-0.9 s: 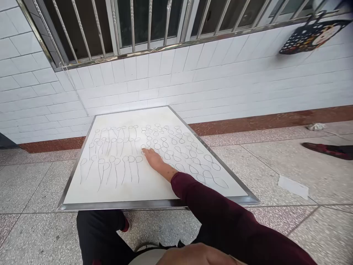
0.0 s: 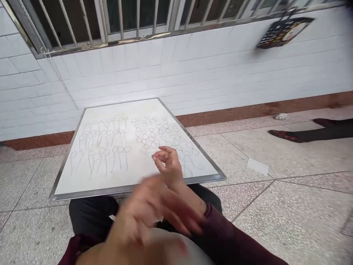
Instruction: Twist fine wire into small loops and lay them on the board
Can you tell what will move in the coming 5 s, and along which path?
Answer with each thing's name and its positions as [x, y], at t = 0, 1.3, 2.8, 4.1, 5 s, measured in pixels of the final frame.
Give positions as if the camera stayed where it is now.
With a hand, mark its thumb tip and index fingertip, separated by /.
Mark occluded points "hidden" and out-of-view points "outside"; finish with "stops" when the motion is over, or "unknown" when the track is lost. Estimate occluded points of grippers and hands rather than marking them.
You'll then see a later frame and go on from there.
fine wire loop with tail: [155, 157] [137, 174] [146, 200] [142, 192] [142, 195]
left hand: [170, 218]/[161, 176] [133, 181]/[132, 169] [143, 195]/[141, 183] [137, 189]/[137, 179] [143, 191]/[135, 176]
right hand: [155, 156]/[160, 149] [170, 261]/[164, 254] [154, 200]/[148, 200] [153, 196]/[144, 187] [150, 208]/[143, 204]

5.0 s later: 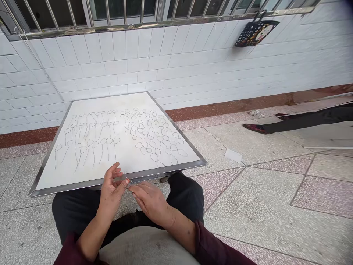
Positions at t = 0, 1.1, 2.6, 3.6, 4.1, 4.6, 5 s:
right hand: [135, 193]/[128, 190] [131, 194]/[131, 187] [128, 182]/[127, 183] [130, 185]/[123, 188] [129, 184]/[126, 185] [130, 184]/[129, 186] [131, 186]/[126, 184]

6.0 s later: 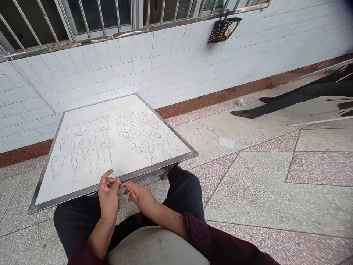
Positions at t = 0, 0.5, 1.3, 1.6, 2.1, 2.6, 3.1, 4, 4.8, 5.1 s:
fine wire loop with tail: [121, 183] [119, 185] [117, 185] [116, 183] [116, 181] [106, 179] [116, 183] [126, 182] [128, 181] [129, 181]
left hand: [118, 178]/[112, 171] [115, 179]/[108, 170] [112, 176]/[106, 166] [110, 174]/[104, 165] [109, 173]/[103, 163] [101, 171]/[95, 162] [109, 173]/[103, 163] [124, 179]/[123, 170] [132, 185]/[126, 172] [132, 185]/[127, 171]
right hand: [128, 188]/[121, 189] [128, 191]/[121, 189] [129, 194]/[122, 191] [130, 196]/[122, 194] [131, 194]/[124, 193] [136, 185]/[130, 183] [127, 191]/[121, 189] [128, 180]/[129, 179] stops

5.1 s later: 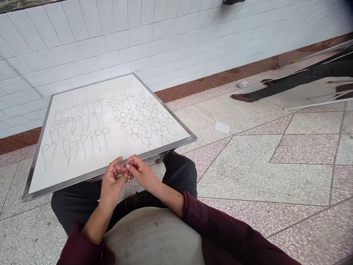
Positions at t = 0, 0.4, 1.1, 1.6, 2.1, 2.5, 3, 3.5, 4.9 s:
fine wire loop with tail: [125, 169] [125, 168] [125, 169] [125, 169] [125, 168] [123, 166] [123, 166] [122, 167] [117, 162]
left hand: [128, 172]/[123, 159] [126, 170]/[122, 160] [127, 170]/[122, 159] [126, 170]/[122, 160] [126, 169]/[123, 161] [125, 168]/[120, 159] [126, 168]/[123, 158] [123, 168]/[118, 158] [114, 164]/[109, 156]

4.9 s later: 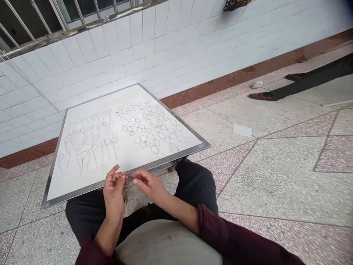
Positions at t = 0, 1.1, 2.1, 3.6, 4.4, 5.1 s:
fine wire loop with tail: [126, 172] [126, 156] [121, 140] stops
fine wire loop with tail: [143, 144] [143, 144] [143, 144] [138, 141] [126, 158] [120, 166]
left hand: [123, 174]/[118, 166] [108, 167]/[105, 162] [76, 174]/[75, 170] [91, 175]/[89, 171] [122, 160]/[119, 153] [118, 166]/[113, 158]
right hand: [133, 180]/[133, 179] [129, 163]/[130, 166] [127, 144]/[127, 147] [143, 143]/[142, 144] [132, 157]/[129, 159] [126, 171]/[124, 171]

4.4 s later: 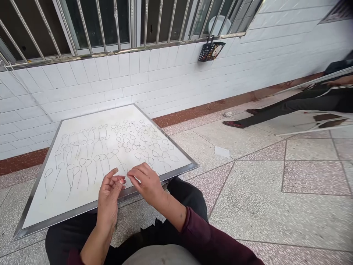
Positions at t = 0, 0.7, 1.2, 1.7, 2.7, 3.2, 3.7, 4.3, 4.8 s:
fine wire loop with tail: [125, 175] [119, 183] [120, 187] [123, 187] [120, 186] [117, 191] [125, 198] [130, 199] [130, 201]
left hand: [121, 177]/[116, 169] [116, 184]/[110, 174] [118, 191]/[108, 178] [115, 188]/[108, 179] [115, 188]/[109, 180] [111, 189]/[104, 178] [118, 195]/[115, 182] [126, 196]/[121, 183] [126, 199]/[122, 185]
right hand: [130, 174]/[127, 176] [124, 189]/[122, 189] [126, 191]/[118, 189] [124, 192]/[126, 182] [125, 192]/[120, 191] [129, 193]/[121, 195] [144, 205]/[135, 204] [135, 203]/[132, 199] [139, 205]/[133, 201]

